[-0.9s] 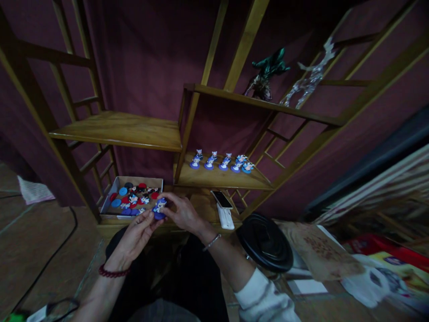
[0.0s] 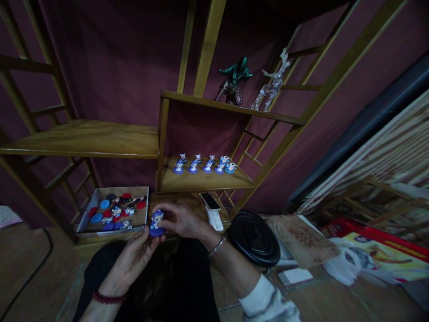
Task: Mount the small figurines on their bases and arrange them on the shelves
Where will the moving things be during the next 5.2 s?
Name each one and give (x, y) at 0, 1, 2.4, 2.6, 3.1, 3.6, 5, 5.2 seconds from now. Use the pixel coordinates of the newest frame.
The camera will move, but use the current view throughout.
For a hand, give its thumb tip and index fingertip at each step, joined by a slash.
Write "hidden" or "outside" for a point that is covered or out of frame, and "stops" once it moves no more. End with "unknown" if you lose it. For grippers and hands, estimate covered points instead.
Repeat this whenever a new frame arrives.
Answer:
purple and white duck figurine on a round purple base: (157, 224) (159, 224) (151, 226) (153, 224) (166, 217) (185, 214) (171, 216) (160, 217)
left hand: (152, 232)/(153, 227) (154, 231)/(158, 227) (151, 230)/(153, 226) (153, 226)/(155, 223) (170, 221)/(171, 215) (190, 215)/(187, 208) (173, 226)/(175, 213) (160, 227)/(162, 211)
right hand: (157, 226)/(151, 214) (160, 224)/(156, 213) (153, 229)/(148, 218) (155, 226)/(150, 214) (170, 221)/(164, 208) (188, 215)/(182, 203) (173, 217)/(168, 208) (162, 218)/(157, 209)

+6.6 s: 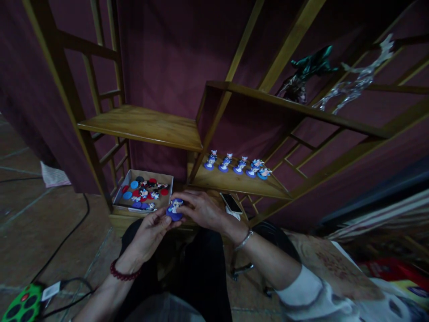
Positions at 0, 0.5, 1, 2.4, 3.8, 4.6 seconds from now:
purple and white duck figurine on a round purple base: (175, 209) (178, 209) (179, 212) (184, 206) (206, 202) (218, 199)
left hand: (172, 217)/(175, 209) (176, 217)/(178, 208) (176, 219)/(180, 211) (178, 213)/(183, 204) (204, 207)/(204, 201) (218, 204)/(216, 195)
right hand: (175, 208)/(168, 201) (179, 209)/(173, 201) (180, 211)/(173, 202) (186, 209)/(178, 190) (209, 204)/(206, 193) (222, 204)/(218, 197)

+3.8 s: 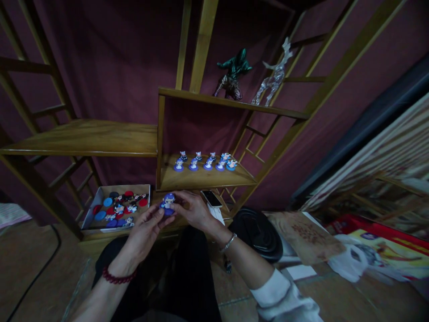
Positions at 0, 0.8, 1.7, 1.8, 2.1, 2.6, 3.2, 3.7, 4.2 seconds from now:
purple and white duck figurine on a round purple base: (168, 204) (180, 198) (184, 195) (185, 193) (186, 187) (185, 178) (183, 174) stops
left hand: (165, 210)/(166, 203) (179, 203)/(180, 195) (187, 201)/(187, 192) (187, 200)/(185, 190) (187, 193)/(185, 185) (181, 185)/(182, 177) (178, 182)/(180, 175) (176, 185)/(179, 177) (179, 191)/(184, 184)
right hand: (171, 206)/(168, 195) (184, 202)/(181, 196) (186, 203)/(184, 194) (186, 202)/(185, 192) (187, 195)/(186, 187) (185, 184)/(186, 175) (183, 180)/(183, 169) stops

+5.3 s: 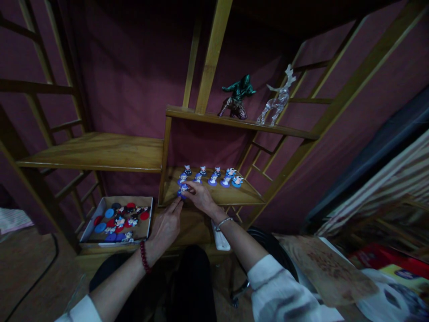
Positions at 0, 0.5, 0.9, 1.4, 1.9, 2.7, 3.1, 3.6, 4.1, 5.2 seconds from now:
left hand: (174, 214)/(184, 201) (175, 214)/(184, 202) (175, 213)/(184, 202) (178, 213)/(186, 201) (179, 216)/(185, 202) (159, 235)/(166, 229) (139, 245)/(146, 237) (120, 241)/(125, 238) unknown
right hand: (183, 193)/(181, 184) (183, 192)/(182, 189) (183, 192)/(183, 190) (185, 194)/(184, 183) (191, 195)/(189, 187) (164, 226)/(156, 225) (147, 237)/(137, 232) (135, 235)/(129, 233) (136, 230)/(131, 228) (131, 225)/(130, 216)

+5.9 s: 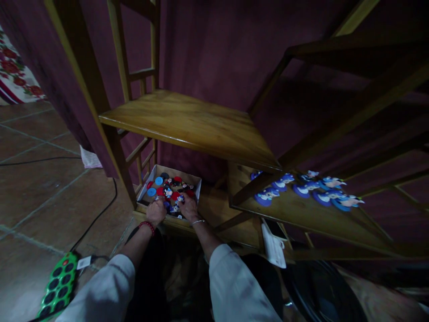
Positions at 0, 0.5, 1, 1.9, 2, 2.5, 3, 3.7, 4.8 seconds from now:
small purple and white duck figurine: (180, 199) (184, 199) (192, 196) (194, 199) (194, 200) (193, 198) (190, 199) (185, 199) (184, 201)
round purple base: hidden (171, 202) hidden hidden hidden hidden hidden (181, 207) (181, 207)
right hand: (179, 202)/(180, 194) (183, 201)/(184, 196) (190, 199)/(190, 193) (193, 202)/(194, 196) (193, 202)/(194, 196) (192, 203)/(192, 195) (190, 203)/(190, 195) (185, 203)/(184, 195) (187, 205)/(184, 198)

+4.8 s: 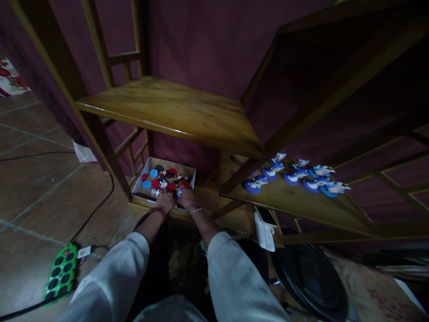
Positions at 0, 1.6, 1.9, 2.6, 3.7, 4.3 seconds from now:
round purple base: (176, 198) (176, 199) (176, 199) hidden (177, 193) (175, 188)
left hand: (174, 200)/(176, 197) (172, 200)/(175, 197) (172, 200)/(175, 197) (173, 200)/(175, 195) (172, 195)/(176, 192) (172, 188)/(174, 185)
right hand: (182, 196)/(179, 189) (180, 195)/(175, 194) (179, 195)/(174, 193) (179, 195)/(176, 193) (182, 192)/(179, 187) (179, 188)/(178, 180)

